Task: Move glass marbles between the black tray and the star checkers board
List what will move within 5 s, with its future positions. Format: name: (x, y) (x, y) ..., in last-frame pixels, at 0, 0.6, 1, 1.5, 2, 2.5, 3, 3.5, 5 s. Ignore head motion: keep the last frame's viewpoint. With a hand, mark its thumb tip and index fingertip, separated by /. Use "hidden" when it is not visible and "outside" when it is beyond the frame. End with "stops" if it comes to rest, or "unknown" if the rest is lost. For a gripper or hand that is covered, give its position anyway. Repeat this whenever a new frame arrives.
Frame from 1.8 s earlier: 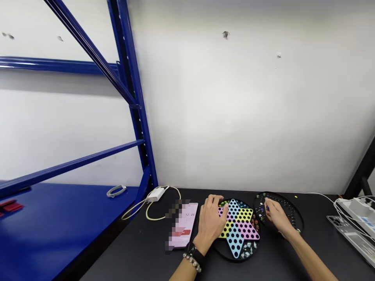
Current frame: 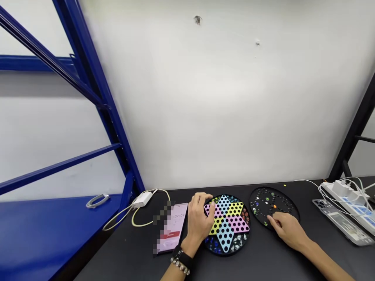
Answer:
handful of yellow glass marbles: (261, 203) (257, 211) hidden hidden hidden hidden hidden hidden hidden
left hand: (211, 202)/(213, 199) (211, 203)/(213, 199) (211, 202)/(213, 199) (211, 202)/(213, 199) (210, 202)/(213, 200) (211, 203)/(213, 200) (212, 203)/(215, 200) (212, 204)/(215, 201) (192, 203)/(198, 201)
right hand: (270, 214)/(279, 228) (256, 215)/(264, 227) (250, 209)/(251, 211) (286, 189)/(287, 199) (277, 195)/(283, 195) (282, 196)/(281, 195) (277, 198)/(278, 199) (274, 189)/(276, 197) (191, 218)/(190, 223)

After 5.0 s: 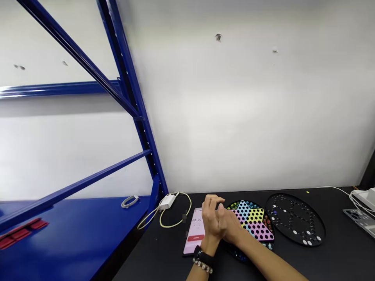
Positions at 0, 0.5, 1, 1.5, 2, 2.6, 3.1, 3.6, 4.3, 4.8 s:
round black tray lid with printed top: (295, 220) (295, 220) (295, 220) (295, 220) (295, 220) (296, 219) (279, 201) (247, 232) (247, 228) (251, 226)
left hand: (219, 204)/(224, 203) (226, 207)/(231, 206) (227, 208)/(232, 206) (221, 203)/(226, 202) (218, 203)/(222, 202) (226, 203)/(229, 202) (227, 205)/(231, 199) (240, 221)/(235, 203) (235, 217)/(232, 204) (243, 224)/(234, 204)
right hand: (215, 219)/(214, 224) (217, 230)/(211, 217) unknown

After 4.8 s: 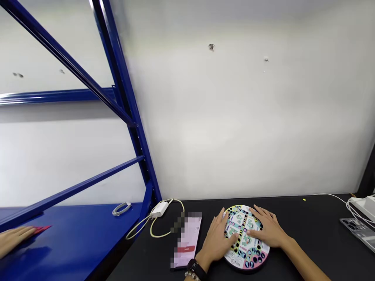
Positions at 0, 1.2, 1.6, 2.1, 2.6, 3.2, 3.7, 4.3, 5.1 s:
round black tray lid with printed top: (244, 237) (247, 234) (281, 195) (290, 216) stops
handful of red glass marbles: (262, 230) (262, 230) (262, 230) (262, 230) hidden hidden (263, 224) (270, 221) (280, 217)
left hand: (236, 235)/(228, 212) (229, 218)/(229, 206) (228, 218)/(228, 209) (228, 221)/(229, 215) (228, 221)/(230, 216) (227, 219)/(228, 215) (228, 218)/(229, 216) (216, 218)/(219, 226) (219, 227)/(219, 221)
right hand: (248, 231)/(250, 208) (253, 215)/(254, 201) (288, 190)/(289, 191) (266, 213)/(266, 211) (258, 219)/(258, 219) (261, 219)/(262, 231) (261, 220)/(266, 233) (276, 209)/(277, 211) (255, 228)/(254, 223)

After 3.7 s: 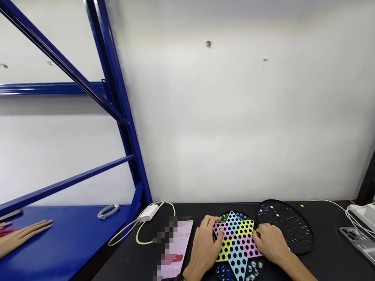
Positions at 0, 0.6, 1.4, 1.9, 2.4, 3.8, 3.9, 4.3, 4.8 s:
handful of yellow glass marbles: hidden (213, 242) hidden hidden hidden (240, 247) (244, 248) (260, 233) (275, 219)
handful of red glass marbles: (258, 233) (266, 231) (277, 226) stops
left hand: (220, 227)/(222, 223) (208, 226)/(211, 235) (210, 235)/(211, 229) (208, 242)/(214, 241) (214, 227)/(211, 243) (241, 244)/(245, 250) (243, 248)/(248, 247) (210, 237)/(214, 238) (215, 233)/(216, 236)
right hand: (257, 228)/(261, 244) (272, 216)/(274, 219) (249, 238)/(249, 231) (250, 239)/(249, 232) (250, 237)/(251, 232) (239, 225)/(229, 250) (240, 223)/(235, 247) (273, 212)/(279, 225) (267, 215)/(268, 221)

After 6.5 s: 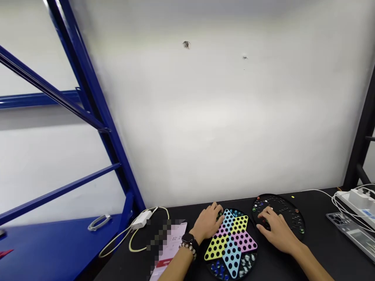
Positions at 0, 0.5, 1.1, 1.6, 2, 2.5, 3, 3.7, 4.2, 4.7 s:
star checkers board: (230, 241) (230, 241) (230, 241) (230, 241) (230, 241) (232, 247) (230, 228) (234, 236) stops
handful of green glass marbles: (220, 214) (220, 213) (221, 211) (259, 234) (263, 238) (270, 232) (277, 227) stops
left hand: (223, 215)/(223, 215) (222, 218)/(219, 229) (227, 204)/(222, 224) (266, 237)/(268, 230) (273, 248)/(267, 219) outside/(234, 253) (204, 246)/(209, 231) (212, 232)/(215, 230) (212, 220)/(212, 234) (264, 231)/(265, 227)
right hand: (260, 224)/(259, 223) (256, 227)/(258, 228) (253, 209)/(250, 219) (254, 212)/(254, 227) unknown

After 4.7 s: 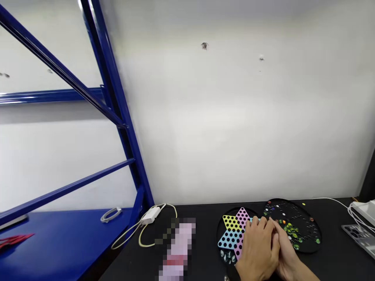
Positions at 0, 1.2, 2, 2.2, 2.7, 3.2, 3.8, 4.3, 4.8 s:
handful of white glass marbles: (228, 256) (228, 256) hidden hidden hidden (282, 231) hidden hidden hidden
left hand: (277, 236)/(278, 232) (217, 242)/(219, 231) (217, 231)/(220, 230) (217, 233)/(220, 232) (218, 216)/(217, 230) (280, 239)/(280, 225) (239, 249)/(231, 226) (238, 243)/(237, 237) (237, 241)/(237, 238)
right hand: (269, 217)/(260, 234) (257, 236)/(258, 238) (248, 246)/(254, 257) (248, 242)/(256, 257) (260, 218)/(259, 238) (272, 209)/(273, 226) (274, 216)/(274, 217) (253, 224)/(257, 220) (257, 220)/(257, 220)

